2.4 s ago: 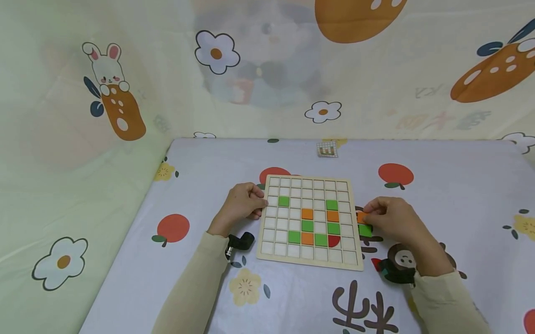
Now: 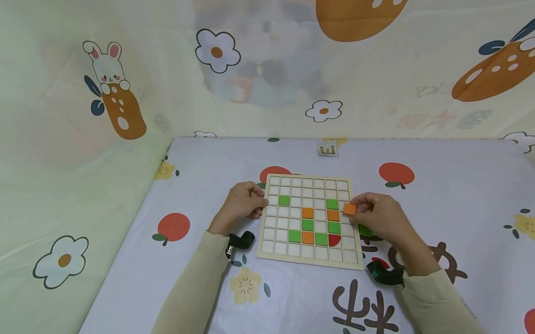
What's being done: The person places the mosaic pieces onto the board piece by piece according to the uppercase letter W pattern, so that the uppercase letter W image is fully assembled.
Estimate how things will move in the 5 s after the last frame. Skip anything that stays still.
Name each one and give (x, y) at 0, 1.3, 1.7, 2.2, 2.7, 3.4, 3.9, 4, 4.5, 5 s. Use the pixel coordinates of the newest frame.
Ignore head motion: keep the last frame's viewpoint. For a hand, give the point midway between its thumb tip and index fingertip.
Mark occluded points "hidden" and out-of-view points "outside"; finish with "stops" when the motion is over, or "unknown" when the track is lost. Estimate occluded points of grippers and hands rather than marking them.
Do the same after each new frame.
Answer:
orange square tile: (349, 209) (309, 207) (300, 207) (293, 209) (289, 209) (284, 209) stops
right hand: (354, 210) (318, 208) (309, 208) (303, 208) (300, 209) (295, 210) stops

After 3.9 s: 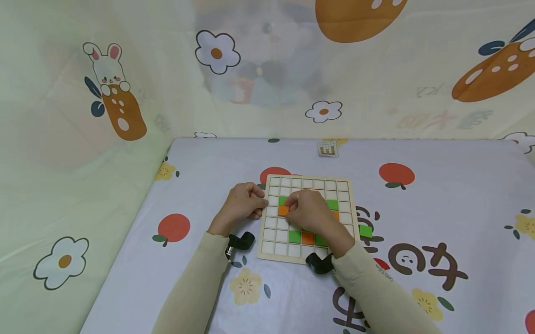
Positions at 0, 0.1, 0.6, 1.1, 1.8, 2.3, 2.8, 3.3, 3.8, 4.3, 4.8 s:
right hand: (295, 212) (295, 212) (294, 212) (295, 212) (294, 214) (298, 210) (333, 212) (360, 217) (368, 228) stops

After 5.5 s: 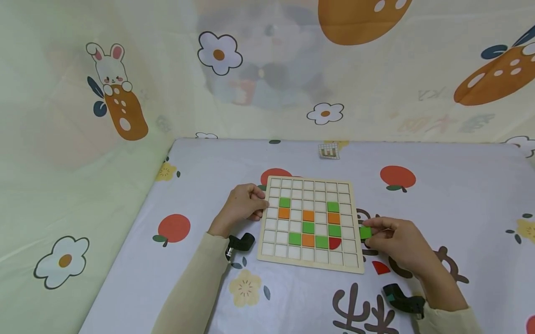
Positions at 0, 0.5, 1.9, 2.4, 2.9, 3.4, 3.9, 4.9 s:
green square tile: (365, 233) (366, 233) (335, 224) (318, 222) (305, 220) (294, 221) (287, 222) (283, 224)
right hand: (370, 232) (372, 233) (341, 224) (325, 222) (313, 221) (303, 222) (297, 222) (294, 224)

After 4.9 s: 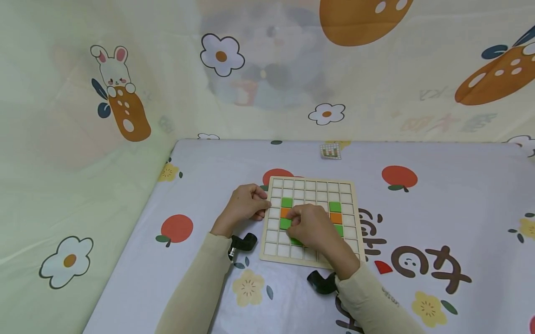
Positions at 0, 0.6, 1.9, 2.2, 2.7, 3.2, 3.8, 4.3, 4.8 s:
right hand: (296, 224) (296, 224) (295, 225) (295, 225) (306, 219) (337, 224) (373, 242) (385, 257) (385, 266)

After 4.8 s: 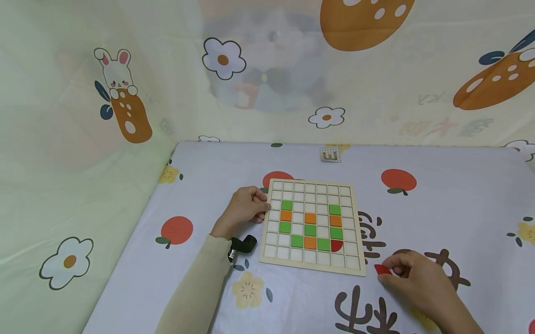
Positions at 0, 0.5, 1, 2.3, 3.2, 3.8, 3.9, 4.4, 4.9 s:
red quarter-circle tile: (382, 270) (378, 268) (375, 266) (373, 263) (375, 269) (359, 258) (354, 254) (329, 244) (308, 240)
right hand: (385, 269) (383, 269) (378, 263) (377, 258) (378, 264) (364, 256) (359, 254) (333, 245) (315, 242)

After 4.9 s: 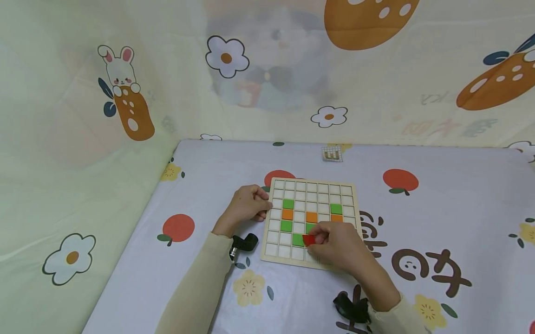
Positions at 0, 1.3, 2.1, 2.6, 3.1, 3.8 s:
red quarter-circle tile: (309, 239) (286, 236) stops
right hand: (316, 241) (295, 238) stops

